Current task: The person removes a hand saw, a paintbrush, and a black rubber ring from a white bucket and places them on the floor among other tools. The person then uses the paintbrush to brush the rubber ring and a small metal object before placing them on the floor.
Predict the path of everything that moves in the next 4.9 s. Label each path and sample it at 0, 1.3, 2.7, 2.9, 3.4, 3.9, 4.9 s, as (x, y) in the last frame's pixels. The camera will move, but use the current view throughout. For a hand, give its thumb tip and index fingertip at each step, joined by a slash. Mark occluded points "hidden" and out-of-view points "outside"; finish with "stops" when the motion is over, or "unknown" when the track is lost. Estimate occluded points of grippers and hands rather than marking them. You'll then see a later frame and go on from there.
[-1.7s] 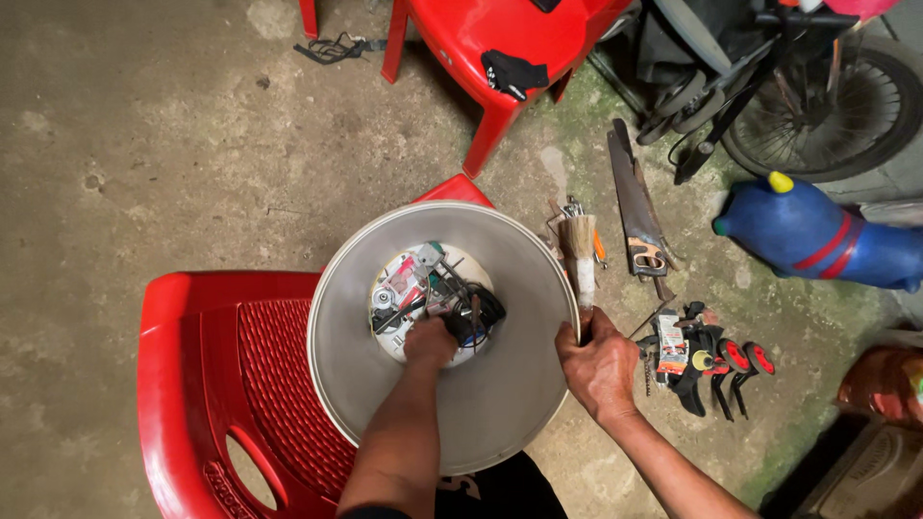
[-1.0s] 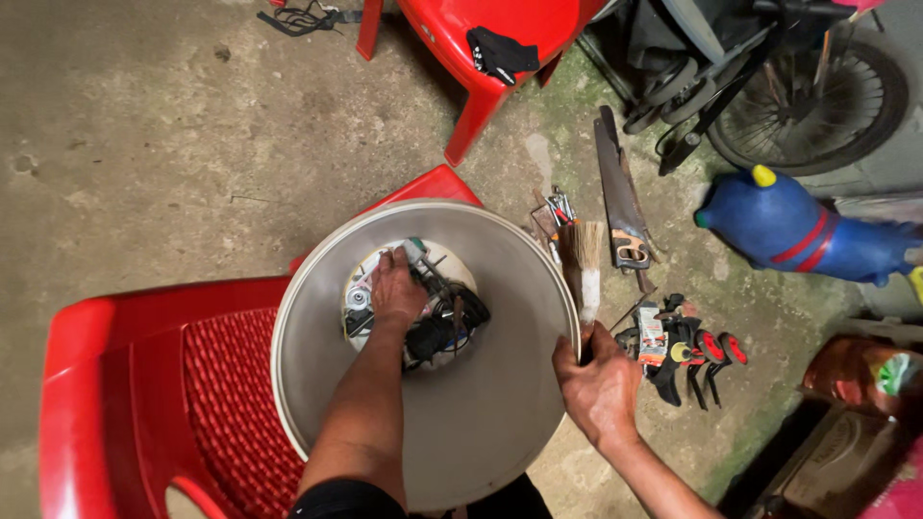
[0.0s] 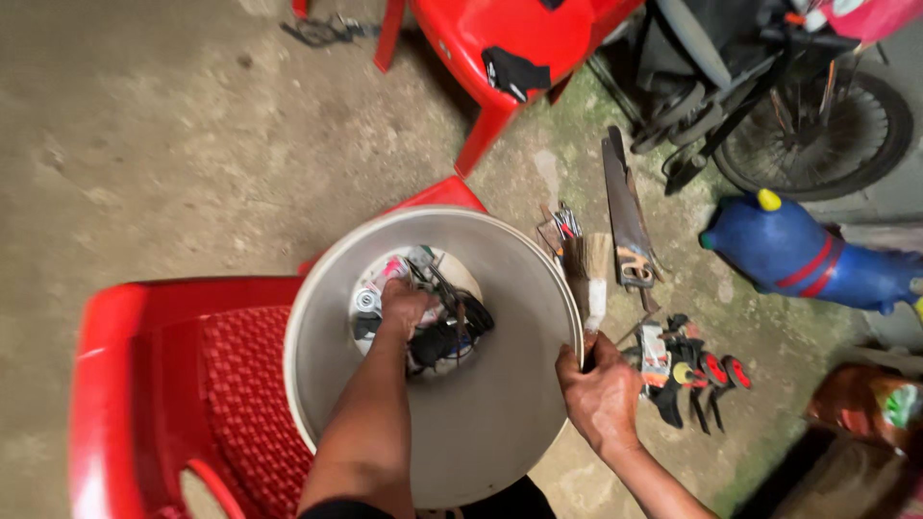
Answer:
paintbrush with wooden handle: (596, 300) (581, 338) (586, 425) (570, 436) (563, 464) (549, 442) (578, 464)
small ribbed metal part with green end: (411, 296) (424, 361) (472, 387) (465, 378) (484, 413) (468, 402) (457, 399)
white plastic bucket: (433, 353) (436, 385) stops
left hand: (438, 298)/(426, 280) (444, 375)/(423, 338) (481, 407)/(459, 324) (475, 397)/(448, 322) (478, 416)/(487, 371) (457, 403)/(459, 358) (465, 404)/(460, 359)
right hand: (568, 346)/(577, 348) (571, 370)/(575, 382) (635, 508)/(616, 448) outside/(613, 461) outside/(593, 484) (600, 506)/(578, 478) outside/(601, 459)

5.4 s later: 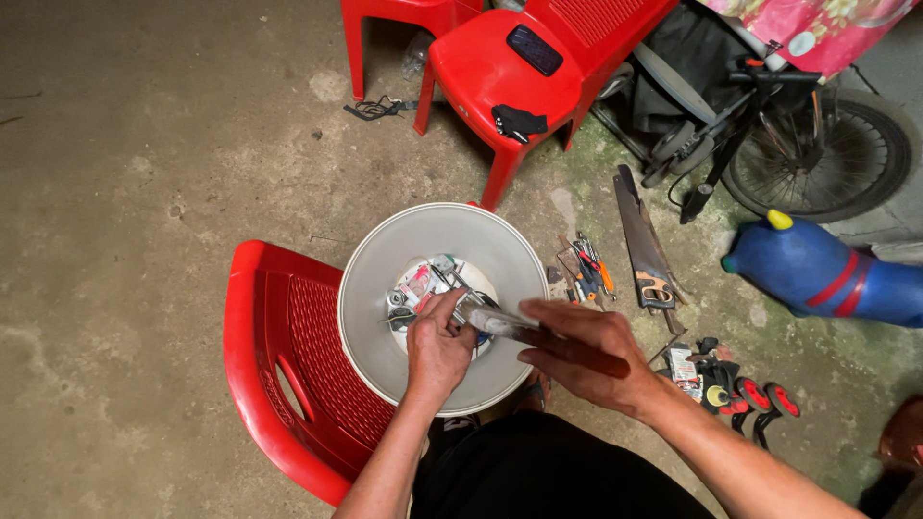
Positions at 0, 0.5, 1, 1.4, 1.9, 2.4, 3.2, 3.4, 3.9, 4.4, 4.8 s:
paintbrush with wooden handle: (537, 336) (539, 337) (530, 343) (519, 341) (542, 337) (561, 335) (558, 326) (575, 314) (556, 334) (544, 347) (539, 346)
small ribbed metal part with green end: (464, 310) (459, 307) (460, 314) (467, 317) (458, 309) (456, 318) (451, 325) (446, 323) (456, 326) (463, 330) (449, 332)
left hand: (468, 329)/(465, 290) (463, 322)/(456, 289) (462, 329)/(457, 297) (467, 336)/(467, 300) (464, 320)/(448, 291) (436, 310)/(451, 299) (432, 311)/(444, 302) (431, 309)/(452, 305) (440, 312)/(450, 303) (449, 304)/(475, 304) (439, 300)/(469, 305)
right hand: (529, 355)/(530, 309) (535, 344)/(537, 318) (522, 351)/(524, 335) (515, 352)/(514, 331) (530, 345)/(532, 322) (543, 348)/(543, 315) (542, 336)/(538, 304) (554, 328)/(550, 295) (539, 346)/(537, 314) (526, 361)/(525, 326) (531, 357)/(526, 323)

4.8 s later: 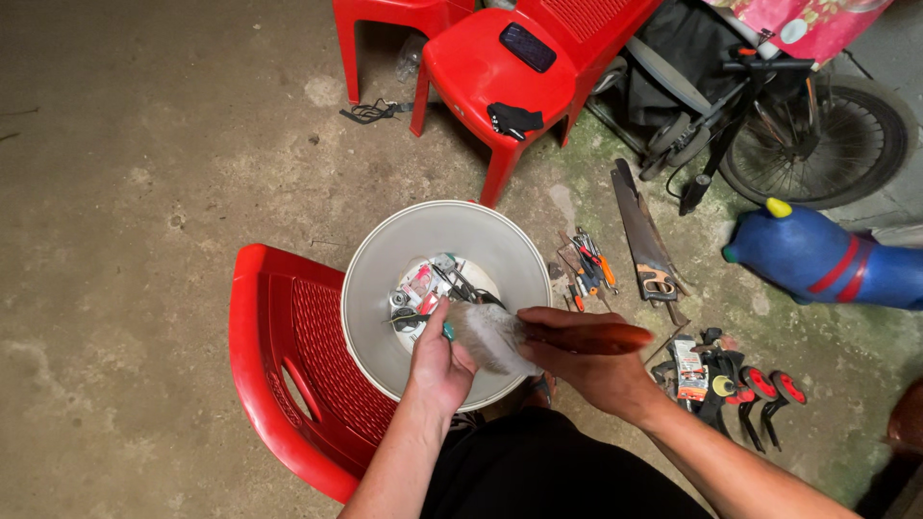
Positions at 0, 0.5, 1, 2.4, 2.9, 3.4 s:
paintbrush with wooden handle: (542, 337) (562, 324) (558, 329) (677, 303) (672, 310) (633, 326)
small ribbed metal part with green end: (453, 327) (455, 322) (457, 328) (492, 309) (512, 313) (508, 316)
left hand: (442, 296)/(472, 300) (440, 304)/(470, 302) (444, 304)/(466, 306) (498, 308)/(503, 296) (500, 297)/(513, 294) (490, 297)/(505, 297)
right hand: (535, 349)/(529, 316) (547, 334)/(547, 302) (543, 344)/(541, 305) (650, 297)/(653, 266) (653, 309)/(654, 279) (612, 328)/(616, 293)

